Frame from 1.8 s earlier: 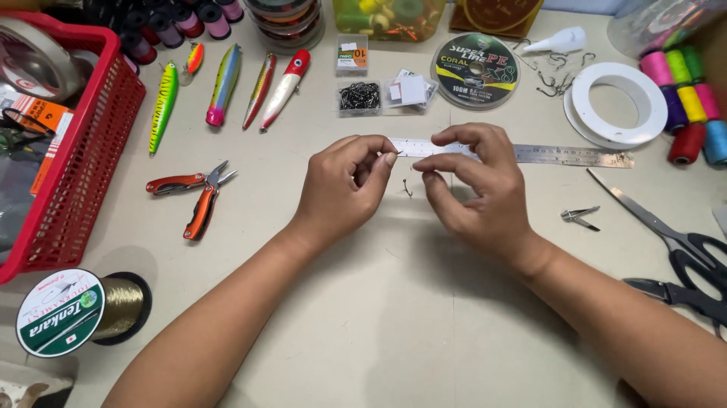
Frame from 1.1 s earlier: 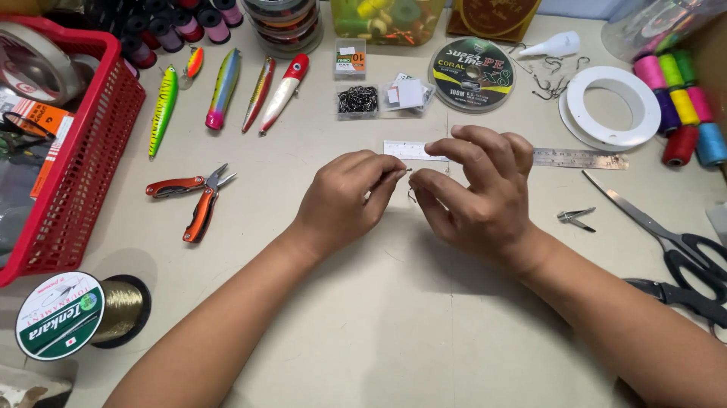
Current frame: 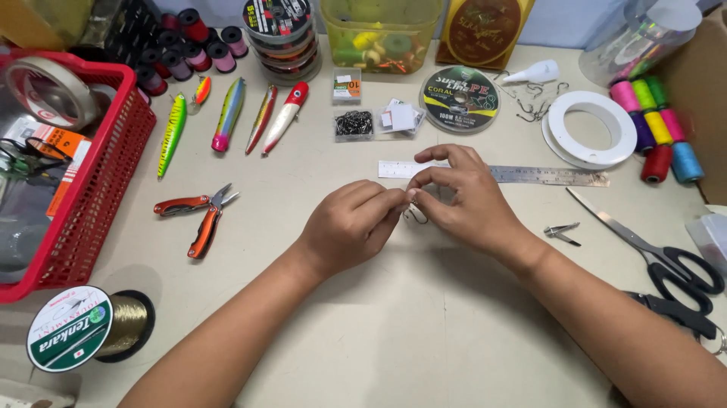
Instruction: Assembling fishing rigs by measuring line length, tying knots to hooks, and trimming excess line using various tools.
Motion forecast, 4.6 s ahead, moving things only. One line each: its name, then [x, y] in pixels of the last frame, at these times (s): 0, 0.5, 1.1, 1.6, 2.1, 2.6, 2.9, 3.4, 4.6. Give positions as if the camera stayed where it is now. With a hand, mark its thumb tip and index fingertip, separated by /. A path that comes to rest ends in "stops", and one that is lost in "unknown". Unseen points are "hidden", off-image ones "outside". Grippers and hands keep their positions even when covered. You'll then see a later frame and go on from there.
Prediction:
fishing line rig with black hooks: [410, 207] [399, 188] [403, 194] [413, 205] [415, 204] [417, 209] [409, 205] [392, 191] [406, 206]
left hand: [399, 203]/[406, 200] [386, 178]/[391, 177] [391, 186]/[397, 182] [399, 195]/[407, 192] [402, 196]/[407, 195] [403, 200]/[410, 200] [398, 195]/[406, 189] [377, 180]/[382, 177] [396, 200]/[400, 198]
right hand: [415, 190]/[414, 191] [414, 187]/[406, 181] [403, 196]/[405, 199] [417, 179]/[420, 179] [424, 177]/[423, 178] [421, 179]/[423, 181] [416, 181]/[419, 180] [397, 197]/[392, 184] [413, 186]/[410, 186]

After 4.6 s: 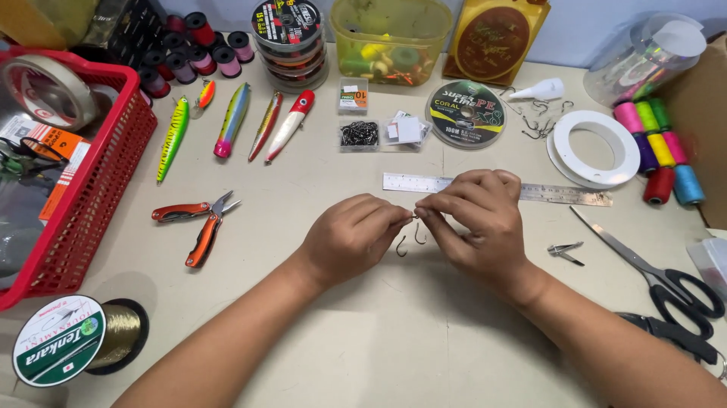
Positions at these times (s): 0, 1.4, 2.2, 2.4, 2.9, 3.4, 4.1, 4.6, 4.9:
left hand: [403, 218]/[408, 215] [407, 216]/[412, 209] [403, 209]/[407, 205] [403, 215]/[409, 210] [407, 215]/[412, 209] [403, 214]/[421, 194] stops
right hand: [421, 204]/[419, 205] [423, 216]/[420, 220] [418, 210]/[417, 207] [419, 207]/[420, 208] [423, 208]/[420, 210] [425, 212]/[422, 214] [428, 201]/[422, 201] stops

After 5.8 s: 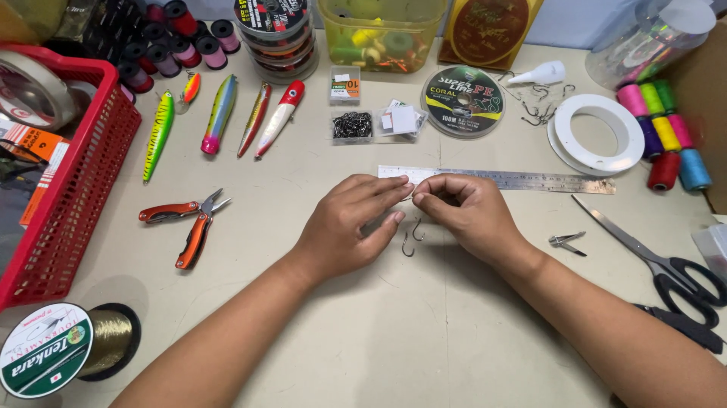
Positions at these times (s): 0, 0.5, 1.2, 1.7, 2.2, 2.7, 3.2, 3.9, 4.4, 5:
fishing line rig with black hooks: [413, 214] [413, 215] [413, 216] [411, 215] [411, 217] [411, 209] [410, 200] [404, 206] [416, 200] [407, 210]
left hand: [401, 213]/[413, 187] [402, 212]/[413, 188] [397, 209]/[406, 194] [399, 211]/[406, 190] [394, 207]/[406, 200] [403, 207]/[407, 174] [416, 209]/[425, 203] [409, 207]/[411, 209] [391, 193]/[391, 180] [398, 202]/[402, 195]
right hand: [420, 199]/[415, 199] [420, 196]/[415, 196] [421, 198]/[416, 198] [420, 201]/[415, 202] [418, 203]/[414, 203] [418, 196]/[413, 194] [424, 196]/[417, 199] [420, 200]/[414, 201] [432, 188]/[431, 184] [416, 204]/[411, 199]

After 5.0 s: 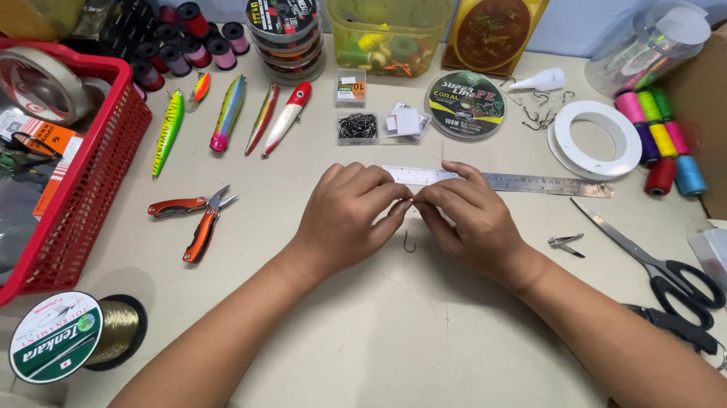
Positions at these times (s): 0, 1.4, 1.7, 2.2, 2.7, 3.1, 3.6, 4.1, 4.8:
fishing line rig with black hooks: [411, 207] [407, 197] [402, 196] [409, 199] [410, 199] [405, 201] [402, 204] [400, 209] [398, 210]
left hand: [403, 199]/[407, 192] [387, 193]/[397, 197] [388, 191]/[398, 195] [393, 192]/[402, 196] [396, 196]/[404, 198] [390, 195]/[396, 199] [377, 191]/[382, 183] [385, 210]/[389, 202] [380, 215]/[383, 214]
right hand: [420, 201]/[415, 197] [418, 193]/[411, 193] [413, 197]/[409, 192] [415, 196]/[415, 194] [417, 197]/[418, 198] [411, 202]/[410, 198] [413, 212]/[408, 208] [411, 217]/[407, 215] [412, 210]/[405, 211]

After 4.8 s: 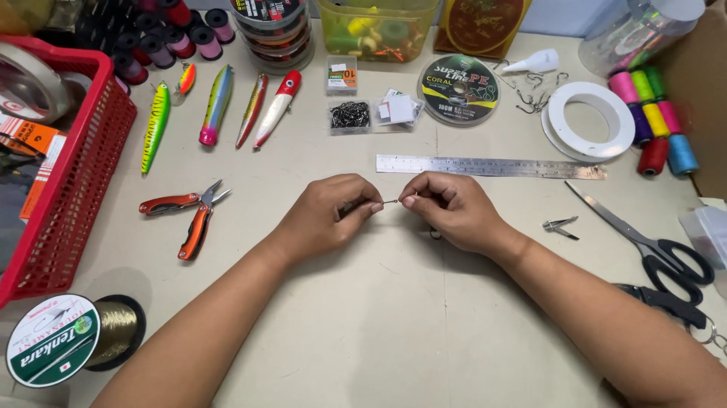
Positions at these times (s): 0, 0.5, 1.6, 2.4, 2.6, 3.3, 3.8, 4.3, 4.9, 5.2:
fishing line rig with black hooks: [394, 202] [393, 199] [398, 192] [407, 186] [408, 182] [402, 191] [400, 191] [396, 189] [393, 191] [402, 188]
orange-handled pliers: [195, 210] [195, 210] [201, 212] [360, 196] [357, 202] [368, 213] [366, 211] [358, 206] [355, 204] [355, 212]
left hand: [377, 207]/[380, 206] [377, 202]/[382, 198] [215, 222]/[185, 205] [365, 196]/[359, 176] [365, 202]/[359, 179] [373, 212]/[369, 191] [376, 212]/[367, 191] [372, 209]/[360, 188] [371, 207]/[359, 188] [365, 216]/[353, 192]
right hand: [408, 201]/[401, 201] [406, 205]/[400, 203] [413, 199]/[407, 197] [420, 193]/[415, 191] [419, 193]/[415, 191] [412, 198]/[410, 197] [412, 198]/[408, 197] [411, 198]/[402, 199] [407, 201]/[399, 204] [415, 196]/[407, 196]

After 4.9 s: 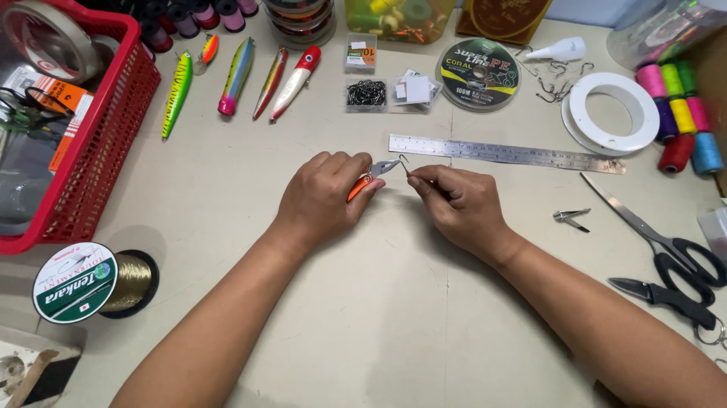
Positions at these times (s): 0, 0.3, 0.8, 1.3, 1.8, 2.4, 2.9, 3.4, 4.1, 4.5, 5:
fishing line rig with black hooks: [404, 168] [413, 166] [418, 169] [423, 176] [432, 178] [435, 196] [433, 192] stops
orange-handled pliers: [366, 178] [365, 185] [230, 174] [222, 180] stops
silver nail clipper: [570, 218] [570, 218] [570, 218] [570, 218] [570, 218] [572, 214] [502, 121] [464, 163] [444, 171] stops
left hand: [381, 183]/[370, 163] [374, 190]/[365, 166] [245, 182]/[223, 163] [392, 182]/[406, 146] [417, 163]/[423, 155] [424, 171]/[427, 174] [416, 170]/[425, 160] [415, 167]/[420, 166] [422, 169]/[425, 171] stops
right hand: [417, 178]/[409, 180] [425, 174]/[418, 174] [430, 179]/[422, 179] [434, 183]/[421, 185] [439, 169]/[426, 172] [580, 222]/[565, 205] [524, 119]/[515, 113] [480, 135]/[458, 146] [449, 177]/[454, 146] [446, 185]/[453, 152] [445, 187]/[451, 153]

